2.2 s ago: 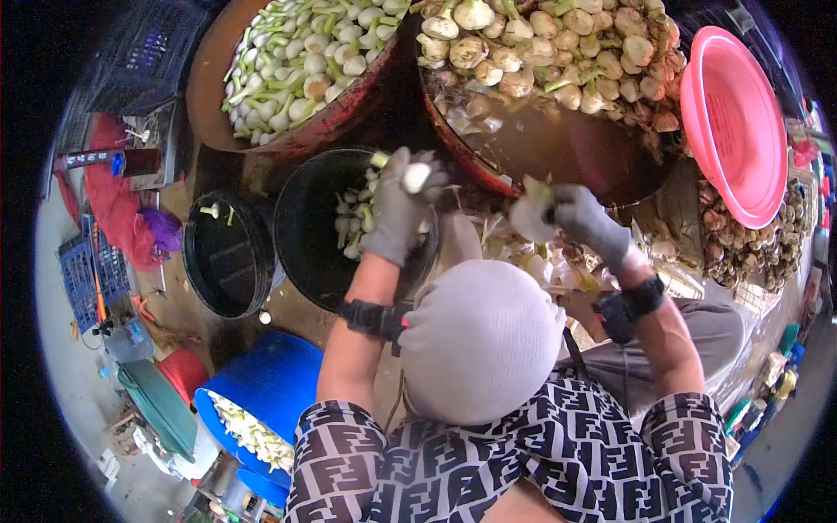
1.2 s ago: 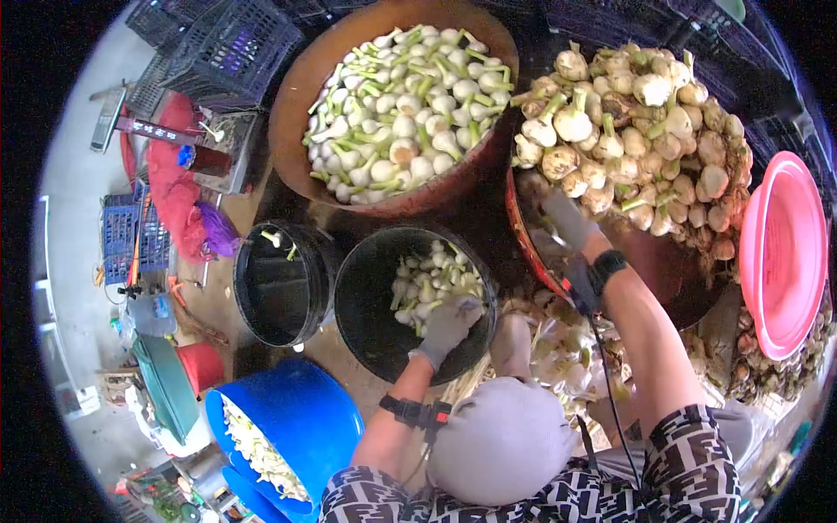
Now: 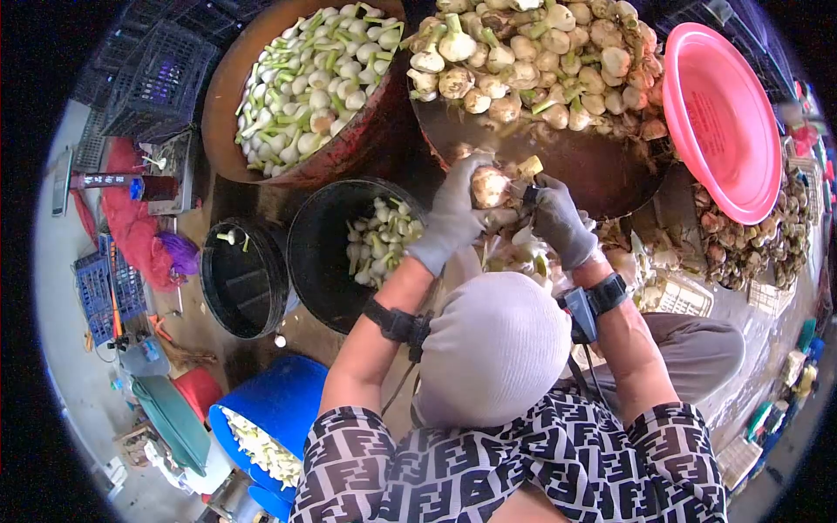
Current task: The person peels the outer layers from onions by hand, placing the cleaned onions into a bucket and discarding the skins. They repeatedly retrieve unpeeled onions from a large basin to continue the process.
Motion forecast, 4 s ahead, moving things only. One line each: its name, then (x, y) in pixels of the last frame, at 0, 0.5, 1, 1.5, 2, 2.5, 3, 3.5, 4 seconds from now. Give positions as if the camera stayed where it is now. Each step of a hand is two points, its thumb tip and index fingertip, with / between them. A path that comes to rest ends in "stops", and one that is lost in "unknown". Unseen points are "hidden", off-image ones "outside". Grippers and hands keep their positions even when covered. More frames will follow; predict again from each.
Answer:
onion with green stem: (490, 186) (476, 190) (471, 188) (471, 182) (466, 173) (444, 154) (484, 155) (347, 85) hidden
left hand: (516, 218)/(490, 161) (482, 194)/(479, 172) (474, 188)/(474, 170) (467, 175)/(478, 169) (485, 177)/(470, 163) (414, 144)/(431, 143) (447, 142)/(464, 151) (340, 109)/(357, 104) (477, 167)/(469, 135)
right hand: (517, 188)/(514, 191) (518, 199)/(503, 184) (503, 195)/(496, 187) (509, 198)/(503, 193) (526, 197)/(518, 195) (620, 253)/(618, 239) (517, 182)/(508, 169) (555, 190)/(553, 175) (524, 167)/(523, 160)

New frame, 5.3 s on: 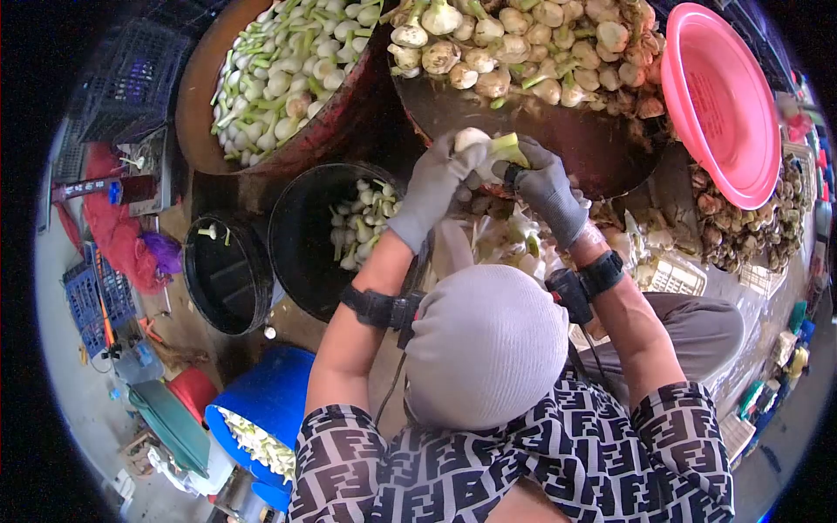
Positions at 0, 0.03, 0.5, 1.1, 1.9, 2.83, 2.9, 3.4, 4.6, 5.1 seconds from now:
onion with green stem: (473, 146) (471, 146) (467, 154) (385, 93) hidden hidden hidden hidden hidden hidden
onion with green stem: hidden hidden hidden (526, 162) (527, 161) (478, 172) (479, 172) (459, 150) (371, 94) hidden
left hand: (466, 137)/(480, 149) (469, 137)/(478, 147) (470, 144)/(459, 142) (349, 98)/(368, 86) (465, 137)/(464, 122) (495, 195)/(475, 140) (493, 193)/(475, 140) (469, 150)/(472, 145) (344, 102)/(355, 95) (383, 125)/(404, 121)
right hand: (499, 168)/(497, 150) (497, 167)/(495, 149) (509, 178)/(500, 166) (578, 263)/(577, 253) (536, 143)/(536, 144) (500, 169)/(501, 176) (503, 174)/(504, 178) (496, 164)/(498, 150) (671, 258)/(668, 249) (516, 116)/(515, 109)

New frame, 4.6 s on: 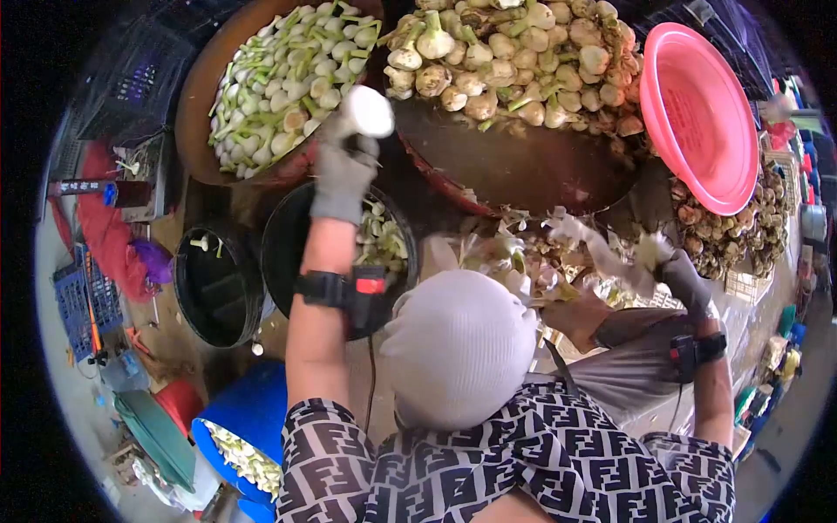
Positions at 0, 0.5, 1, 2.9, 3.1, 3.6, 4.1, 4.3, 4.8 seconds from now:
small onion with thin stem: (481, 107) (481, 107) (506, 158) (456, 181) (427, 182) (401, 202) (357, 220) hidden hidden
onion with green stem: hidden hidden hidden (554, 115) (554, 115) (554, 115) (554, 115) (554, 115) (496, 168)
left hand: (344, 119)/(354, 113) (380, 143)/(399, 140) (425, 153)/(428, 144) (437, 166)/(441, 156) (392, 176)/(401, 153) (375, 202)/(389, 191) (339, 218)/(341, 212) (356, 237)/(357, 233) (494, 187)/(492, 130)
right hand: (652, 265)/(649, 258) (502, 137)/(501, 130) (526, 168)/(524, 163) (523, 197)/(519, 189) (546, 232)/(543, 231) (468, 201)/(460, 181) (533, 164)/(521, 161) (566, 120)/(566, 111) (516, 175)/(506, 167)

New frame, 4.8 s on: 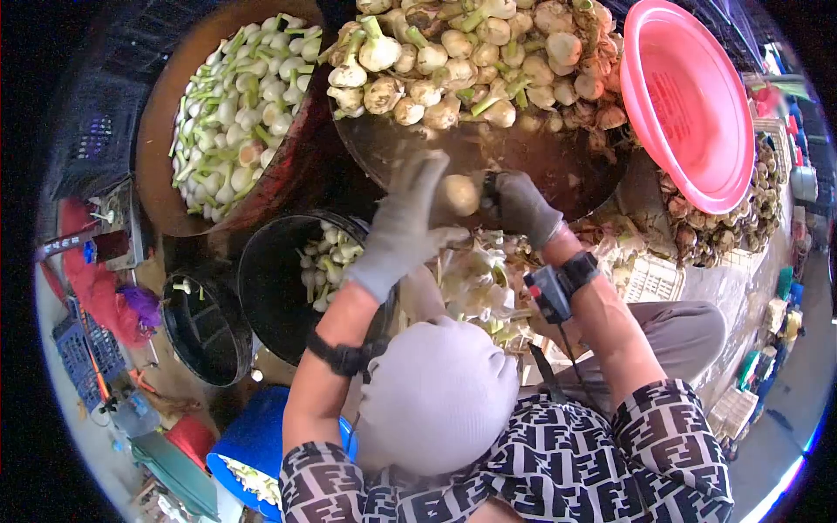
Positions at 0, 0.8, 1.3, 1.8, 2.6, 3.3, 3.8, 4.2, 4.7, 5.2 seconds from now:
onion with green stem: (459, 195) (413, 210) (417, 231) (237, 120) hidden hidden hidden hidden hidden hidden
onion with thick green stem: hidden (535, 211) (535, 211) (535, 211) (451, 230) (425, 236) (399, 232) (411, 239) (364, 205) hidden
small onion with green stem: hidden (514, 194) (514, 194) (514, 194) (514, 194) (514, 194) (514, 194) (514, 194) (514, 194) (471, 184)
left hand: (457, 221)/(446, 159) (391, 186)/(408, 181) (424, 203)/(417, 195) (236, 157)/(263, 130) (461, 240)/(460, 183) (452, 240)/(429, 198) (388, 194)/(410, 190) (417, 190)/(410, 183) (334, 185)/(350, 179) (311, 169)/(339, 156)
right hand: (484, 195)/(472, 186) (449, 212)/(442, 195) (473, 231)/(471, 214) (555, 252)/(556, 237) (483, 201)/(479, 206) (462, 221)/(454, 214) (457, 230)/(449, 219) (467, 229)/(456, 218) (558, 293)/(548, 267) (497, 200)/(496, 192)

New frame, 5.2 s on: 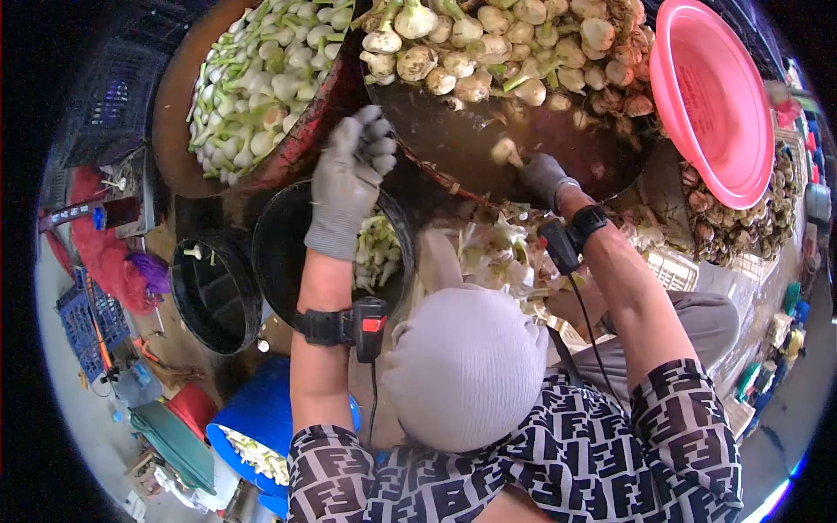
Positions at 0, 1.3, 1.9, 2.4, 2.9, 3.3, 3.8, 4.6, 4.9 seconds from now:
small onion with green stem: (505, 152) (476, 203) (456, 188) (451, 225) (421, 211) (295, 213) hidden hidden hidden
large onion with pale stem: hidden hidden hidden hidden hidden hidden (465, 105) (457, 190) (453, 190)
left hand: (345, 124)/(373, 113) (495, 209)/(476, 164) (424, 155)/(457, 155) (443, 170)/(441, 171) (394, 190)/(397, 171) (278, 216)/(271, 209) (319, 151)/(323, 143) (468, 208)/(456, 145) (473, 214)/(442, 141)
right hand: (523, 176)/(522, 169) (499, 191)/(492, 186) (484, 196)/(479, 183) (532, 200)/(528, 188) (547, 244)/(542, 232) (518, 122)/(513, 103) (473, 112)/(467, 100) (471, 168)/(466, 168) (478, 187)/(478, 188)

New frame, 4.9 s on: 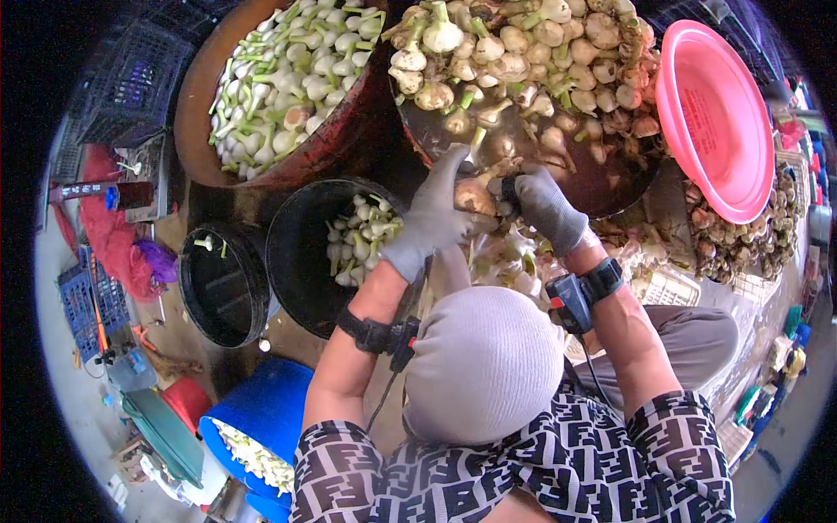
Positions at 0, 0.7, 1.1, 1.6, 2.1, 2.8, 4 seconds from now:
pink plastic basin: (715, 120) (715, 120) (715, 120) (715, 120) (715, 120) (698, 128) (770, 123)
large onion with pale stem: (473, 195) (457, 180) (457, 189) (440, 181) (469, 196) hidden hidden
left hand: (491, 218)/(466, 148) (439, 159)/(470, 173) (471, 183)/(451, 175) (409, 174)/(419, 147) (471, 207)/(472, 175) (372, 161)/(388, 154) (437, 176)/(454, 175)
right hand: (496, 193)/(496, 195) (502, 189)/(497, 190) (501, 204)/(502, 204) (589, 246)/(591, 229) (498, 189)/(497, 158) (652, 207)/(645, 204) (596, 166)/(595, 161)

